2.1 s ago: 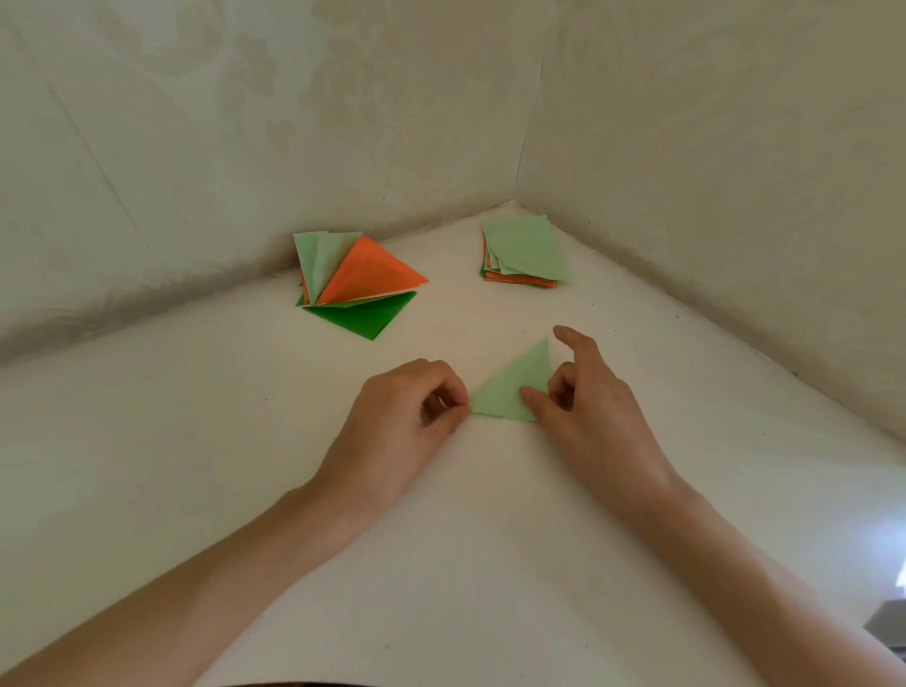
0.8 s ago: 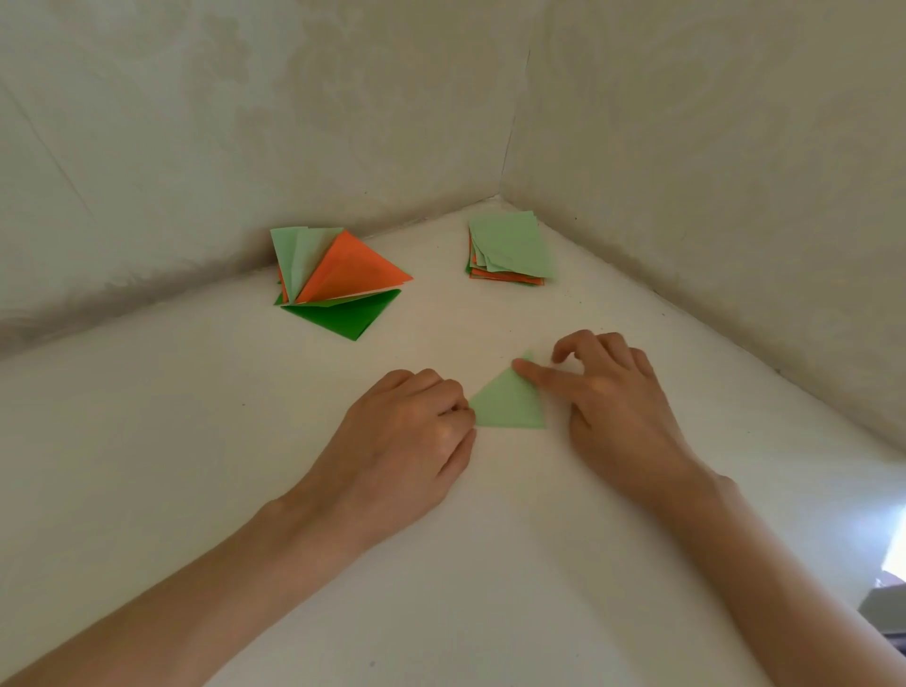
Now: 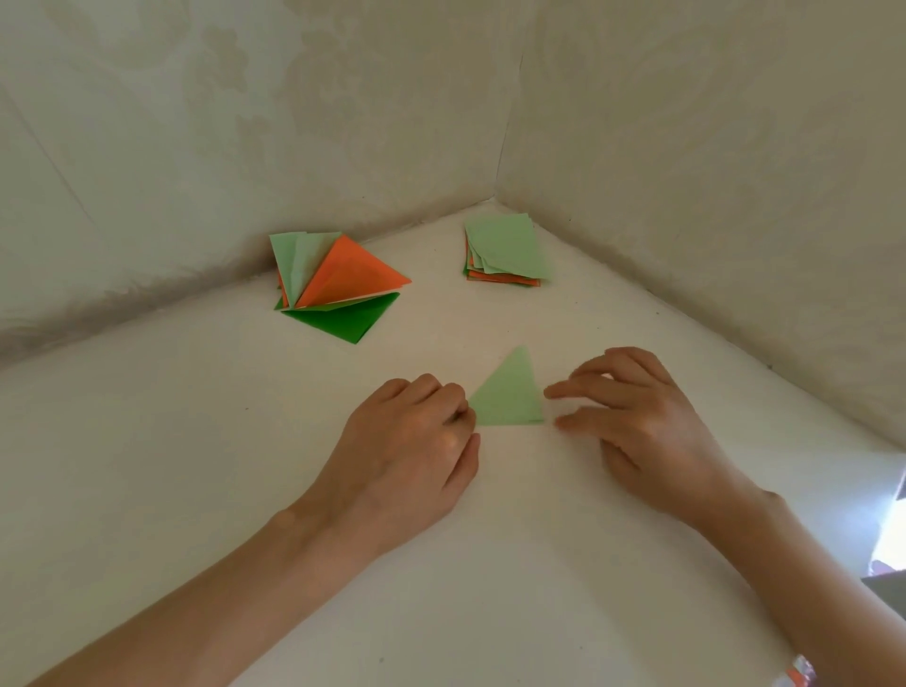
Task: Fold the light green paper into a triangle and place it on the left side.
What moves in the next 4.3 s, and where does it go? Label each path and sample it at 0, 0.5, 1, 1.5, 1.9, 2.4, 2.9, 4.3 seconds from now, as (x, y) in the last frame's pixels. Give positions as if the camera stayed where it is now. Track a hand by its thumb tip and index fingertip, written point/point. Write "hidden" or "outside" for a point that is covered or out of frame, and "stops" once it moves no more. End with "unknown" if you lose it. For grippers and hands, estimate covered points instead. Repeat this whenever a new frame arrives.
light green paper: (510, 395) (512, 396) (504, 403) (498, 405) (500, 402) (407, 322) (342, 292) (339, 282)
light green paper: (507, 245) (507, 245) (507, 245) (507, 245) (507, 245) (507, 245) (507, 245) (422, 338)
left hand: (472, 427)/(455, 436) (468, 435)/(459, 434) (475, 425)/(461, 434) (452, 452)/(428, 454) (401, 370)/(406, 377) (403, 346)/(391, 335) (323, 306)/(326, 285) (401, 293)/(390, 291)
right hand: (612, 411)/(553, 411) (542, 378)/(520, 356) (522, 390)/(488, 364) (511, 386)/(488, 354) (500, 400)/(516, 379) (416, 335)/(413, 322) (386, 292)/(383, 286) (481, 341)/(469, 339)

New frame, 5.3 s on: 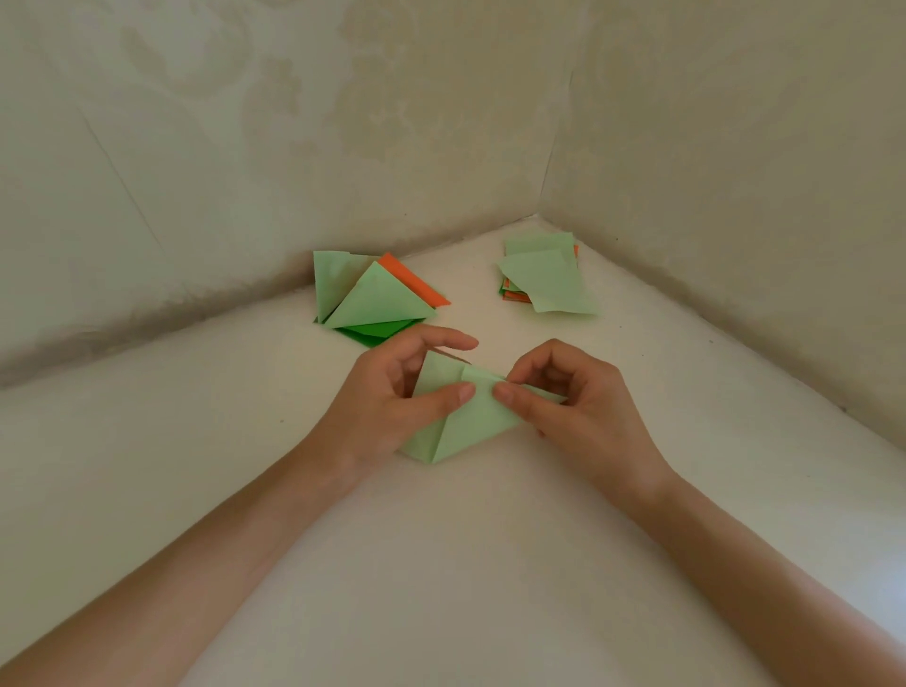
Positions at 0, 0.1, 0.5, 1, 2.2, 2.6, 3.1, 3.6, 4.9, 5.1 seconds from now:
light green paper: (467, 411) (470, 414) (472, 425) (473, 426) (458, 456) (464, 462) (481, 429) (480, 422) (487, 414) (491, 416)
left hand: (480, 390)/(478, 347) (485, 391)/(490, 363) (481, 389)/(486, 376) (483, 390)/(495, 373) (468, 407)/(493, 405) (462, 405)/(484, 398) (470, 448)/(467, 439) (476, 467)/(471, 437) (470, 473)/(501, 474) (469, 477)/(500, 479)
right hand: (494, 389)/(511, 388) (494, 387)/(512, 386) (494, 389)/(509, 386) (495, 389)/(497, 379) (477, 438)/(505, 400) (440, 535)/(455, 456) (487, 478)/(482, 434) (488, 457)/(488, 441) (500, 458)/(514, 460) (521, 447)/(511, 435)

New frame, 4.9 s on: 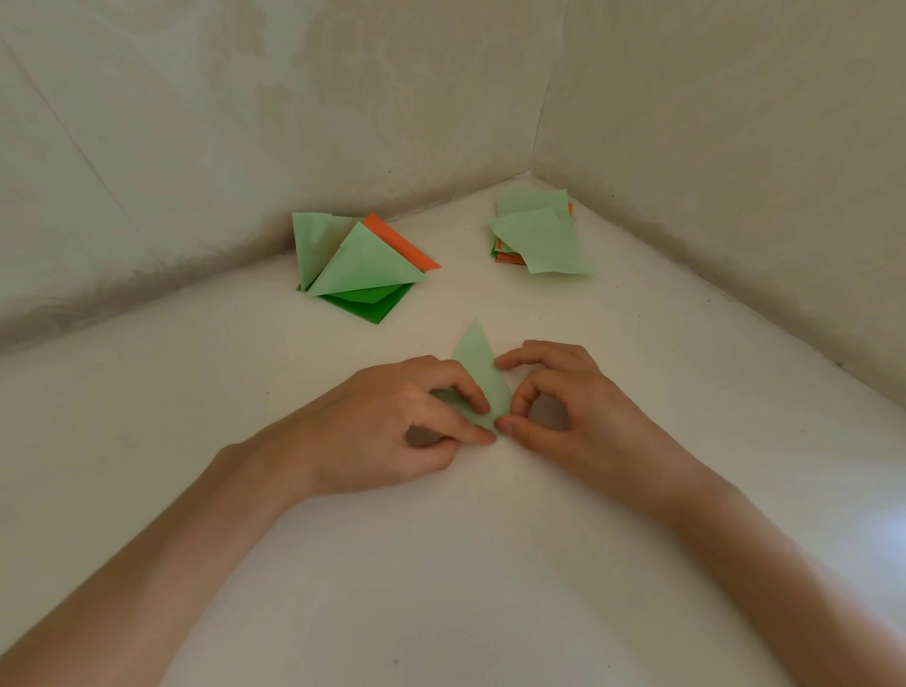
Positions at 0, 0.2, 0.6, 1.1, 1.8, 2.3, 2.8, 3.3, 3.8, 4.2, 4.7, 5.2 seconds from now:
light green paper: (481, 380) (486, 382) (482, 379) (479, 379) (480, 379) (487, 383) (488, 385) (485, 385) (486, 387) (482, 384) (466, 390) (463, 391)
left hand: (466, 439)/(497, 439) (465, 443)/(497, 444) (459, 450)/(492, 445) (487, 469)/(504, 431) (479, 461)/(488, 435) (440, 436)/(466, 416) (453, 441)/(464, 420) (450, 473)/(454, 421) (437, 459)/(478, 404) (435, 454)/(482, 417) (453, 441)/(459, 422) (455, 429)/(454, 419)
right hand: (496, 424)/(511, 425) (517, 412)/(507, 400) (521, 407)/(494, 393) (534, 406)/(492, 394) (520, 420)/(497, 399) (532, 422)/(501, 411) (539, 419)/(488, 408) (538, 418)/(489, 404) (535, 419)/(487, 407) (529, 417)/(488, 408) (509, 426)/(497, 404) (478, 432)/(491, 421)

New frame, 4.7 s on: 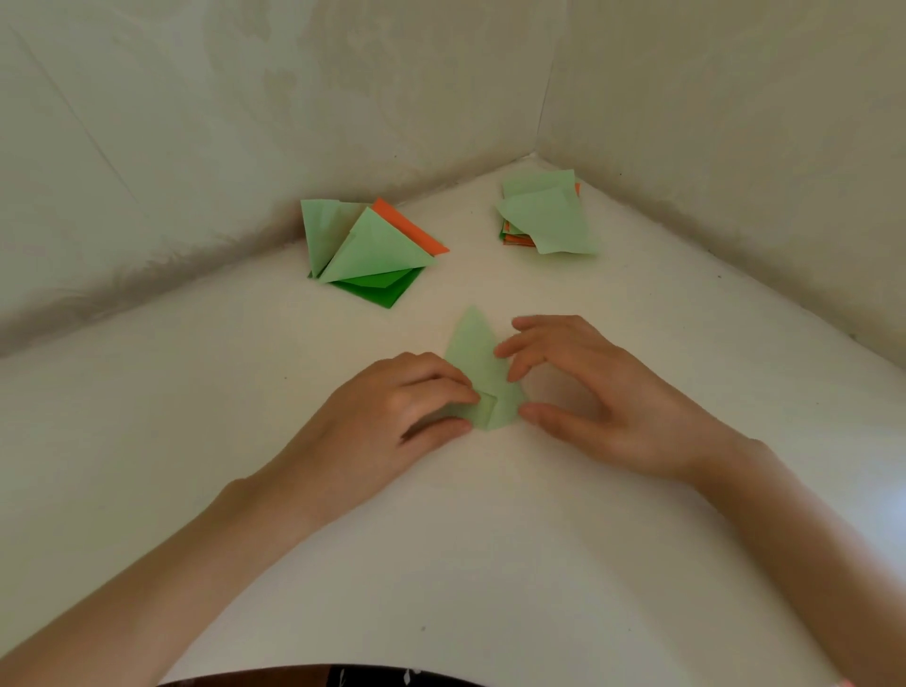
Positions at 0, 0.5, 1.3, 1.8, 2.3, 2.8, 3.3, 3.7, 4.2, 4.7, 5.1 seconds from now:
light green paper: (481, 370) (478, 371) (472, 365) (470, 370) (467, 368) (470, 371) (464, 368) (470, 376) (464, 380) (454, 396) (464, 398)
left hand: (470, 419)/(475, 402) (471, 407)/(469, 398) (468, 394)/(465, 382) (447, 375)/(442, 365) (447, 427)/(480, 403) (423, 428)/(456, 401) (450, 444)/(474, 403) (424, 425)/(442, 410) (385, 369)/(444, 309) (405, 408)/(468, 365) (448, 434)/(470, 348)
right hand: (525, 404)/(512, 382) (494, 410)/(506, 400) (514, 391)/(519, 399) (510, 377)/(539, 392) (507, 375)/(528, 364) (496, 379)/(519, 363) (512, 368)/(517, 361) (533, 366)/(519, 360) (508, 392)/(509, 376) (519, 381)/(510, 383) (523, 384)/(515, 389)

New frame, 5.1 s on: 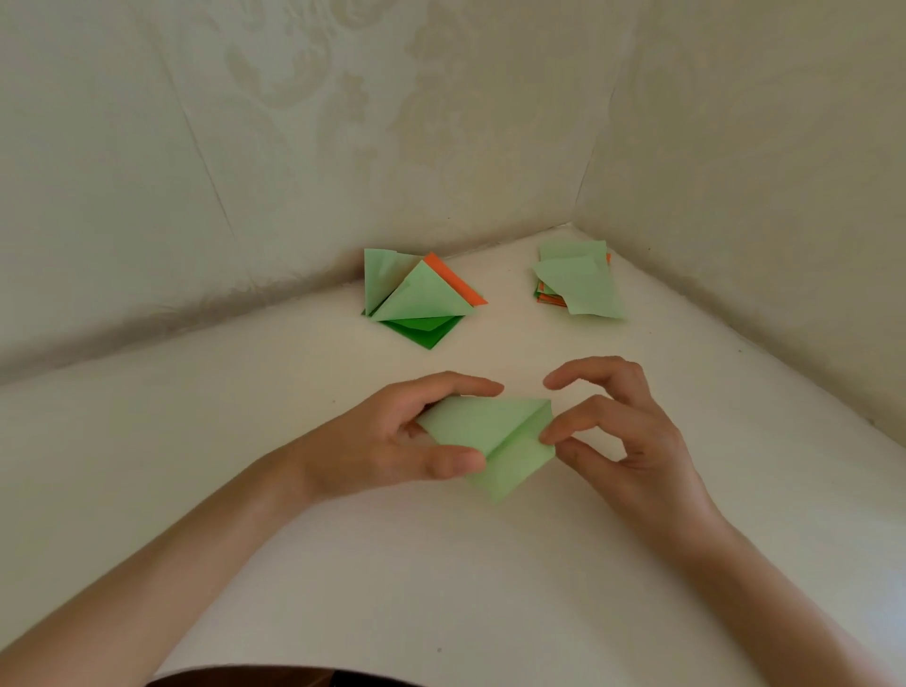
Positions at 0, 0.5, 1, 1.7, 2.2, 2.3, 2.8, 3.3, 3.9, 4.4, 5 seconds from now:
light green paper: (495, 436) (490, 429) (469, 421) (478, 418) (486, 439) (487, 443) (492, 446) (496, 454) (498, 454) (488, 462) (488, 464)
left hand: (480, 465)/(503, 392) (464, 385)/(471, 427) (474, 379)/(444, 412) (483, 440)/(495, 393) (485, 429)/(479, 411) (480, 427)/(482, 425) (453, 488)/(484, 462) (480, 505)/(490, 466) (499, 515)/(503, 473) (453, 513)/(469, 480) (468, 528)/(465, 459)
right hand: (548, 429)/(541, 433) (551, 427)/(542, 426) (520, 416)/(528, 407) (543, 401)/(525, 399) (528, 421)/(528, 404) (530, 427)/(522, 419) (588, 447)/(512, 421) (600, 467)/(537, 428) (589, 475)/(532, 433) (580, 486)/(517, 460) (580, 488)/(514, 464)

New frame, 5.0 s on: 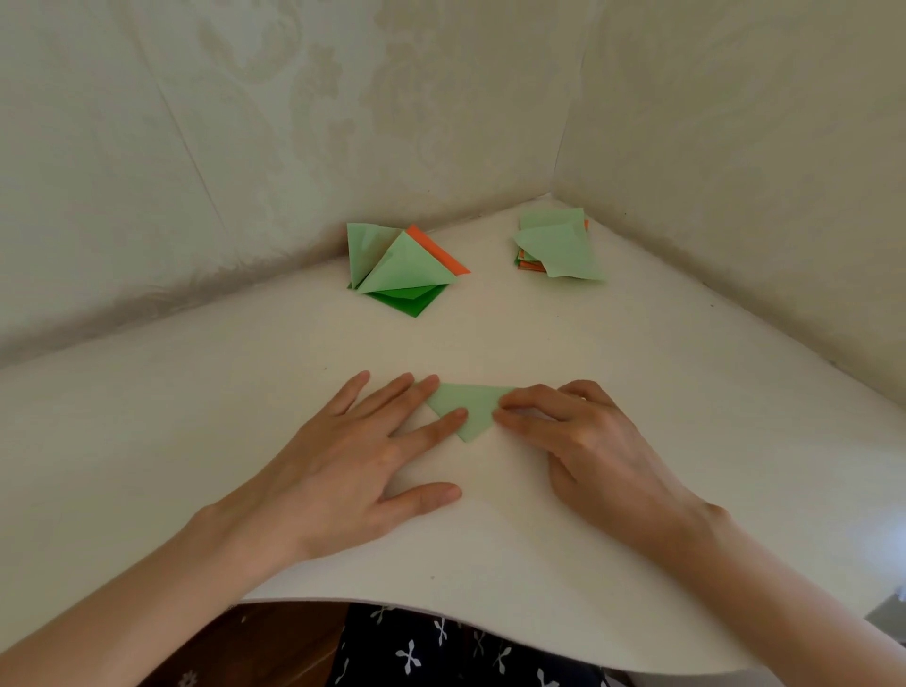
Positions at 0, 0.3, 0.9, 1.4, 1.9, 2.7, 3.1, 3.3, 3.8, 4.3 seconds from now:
light green paper: (469, 405) (473, 406) (437, 319) (405, 260) (402, 263) (409, 269) stops
light green paper: (558, 249) (558, 249) (558, 249) (558, 249) (558, 249) (520, 249) (498, 314) (501, 308) (507, 326) (499, 358)
left hand: (456, 473)/(452, 416) (453, 467)/(448, 422) (407, 327)/(411, 324) (372, 295)/(383, 288) (381, 314)/(384, 317) (449, 324)/(467, 300) (489, 322)/(470, 280) (489, 322)/(482, 297) (512, 317)/(512, 315) (514, 333)/(523, 313)
right hand: (560, 432)/(499, 418) (502, 403)/(506, 375) (475, 333)/(478, 330) (459, 293)/(438, 294) (458, 307)/(429, 305) (576, 276)/(558, 262) (546, 325)/(524, 333) (537, 339)/(525, 329) (544, 330)/(559, 334) (528, 350)/(546, 349)

